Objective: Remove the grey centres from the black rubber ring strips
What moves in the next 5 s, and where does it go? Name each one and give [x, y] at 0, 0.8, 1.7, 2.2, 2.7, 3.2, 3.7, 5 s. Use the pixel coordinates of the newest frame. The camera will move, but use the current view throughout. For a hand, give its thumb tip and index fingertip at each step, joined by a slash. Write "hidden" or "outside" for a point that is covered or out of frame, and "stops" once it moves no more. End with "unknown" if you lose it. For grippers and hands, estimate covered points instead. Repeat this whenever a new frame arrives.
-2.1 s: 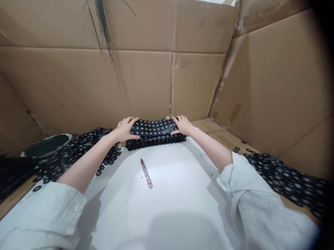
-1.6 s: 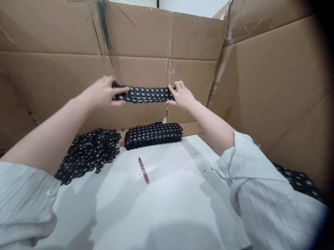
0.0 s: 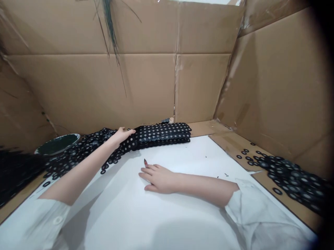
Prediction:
black rubber ring strip with grey centres: [127, 142] [131, 156] [161, 211] [150, 210] [141, 204] [149, 190] [151, 188] [152, 188]
pink craft knife: [148, 169] [195, 157] stops
left hand: [136, 130]/[130, 128] [126, 144]/[140, 156] [127, 210]/[144, 184] unknown
right hand: [145, 189]/[140, 174] [176, 170]/[179, 148] [195, 210]/[176, 188] [189, 214]/[179, 206] [190, 203]/[186, 200] [189, 189]/[188, 190] [189, 179]/[188, 174] [189, 178]/[188, 170]

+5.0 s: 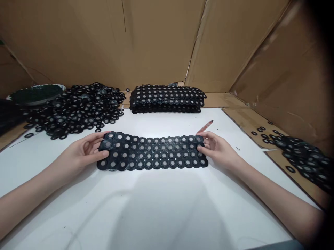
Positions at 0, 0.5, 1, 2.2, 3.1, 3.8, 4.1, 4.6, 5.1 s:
black rubber ring strip with grey centres: [153, 152] [152, 146] [153, 146] [148, 145] [152, 147] [154, 148] stops
left hand: [110, 150]/[111, 134] [106, 143]/[105, 141] [104, 141]/[108, 139] [96, 140]/[98, 143] [98, 142]/[104, 142] [99, 143]/[107, 140] stops
right hand: [197, 146]/[196, 138] [198, 140]/[199, 139] [197, 139]/[199, 139] [203, 137]/[200, 140] [201, 138]/[199, 140] stops

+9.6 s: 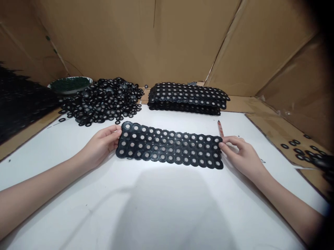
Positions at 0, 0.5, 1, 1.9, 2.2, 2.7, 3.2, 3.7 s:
black rubber ring strip with grey centres: [170, 147] [168, 144] [168, 144] [166, 148] [167, 149] [166, 149] [166, 152] [164, 152]
pink craft knife: [221, 130] [221, 130] [221, 130] [221, 130] [220, 132] [215, 131] [168, 104] [144, 146]
left hand: [125, 131]/[124, 136] [123, 130]/[127, 132] [123, 129]/[128, 129] [125, 132]/[127, 131] [124, 134]/[127, 129] [123, 131]/[125, 136] [124, 135]/[128, 134] [125, 137]/[123, 140]
right hand: [221, 144]/[219, 145] [223, 143]/[221, 144] [224, 143]/[221, 144] [219, 145]/[218, 142] [228, 144]/[225, 140] [227, 136]/[226, 138] [169, 104]/[171, 105] [136, 141]/[141, 147]

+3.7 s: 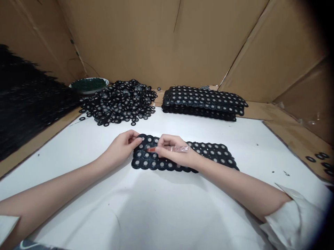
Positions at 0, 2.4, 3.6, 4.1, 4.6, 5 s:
black rubber ring strip with grey centres: [183, 156] [182, 151] [182, 147] stops
pink craft knife: [168, 149] outside [185, 160] [185, 160] [179, 159] [196, 159]
left hand: [144, 138]/[141, 142] [154, 159]/[149, 125] [150, 153]/[145, 151] [152, 149]/[150, 137] [150, 153]/[151, 145] [152, 159]/[153, 147]
right hand: [159, 144]/[162, 150] outside [171, 153]/[170, 153] [170, 153]/[171, 154] [169, 154]/[168, 151] [178, 147]/[173, 144]

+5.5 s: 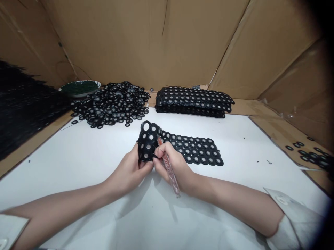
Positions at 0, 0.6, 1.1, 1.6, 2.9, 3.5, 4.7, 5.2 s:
pink craft knife: [169, 167] [267, 129] [330, 153] hidden [204, 139] [197, 137] [211, 147] [204, 144]
small black rubber ring: [153, 158] [254, 123] [307, 155] hidden hidden hidden hidden hidden
left hand: [153, 160]/[156, 145] [148, 149]/[146, 155] [142, 144]/[143, 144] [143, 145]/[144, 145] [157, 143]/[161, 131] [180, 136]/[183, 135] [183, 134]/[182, 136] [184, 135]/[183, 137]
right hand: [157, 161]/[159, 158] [254, 126]/[267, 125] [322, 157]/[332, 151] unknown

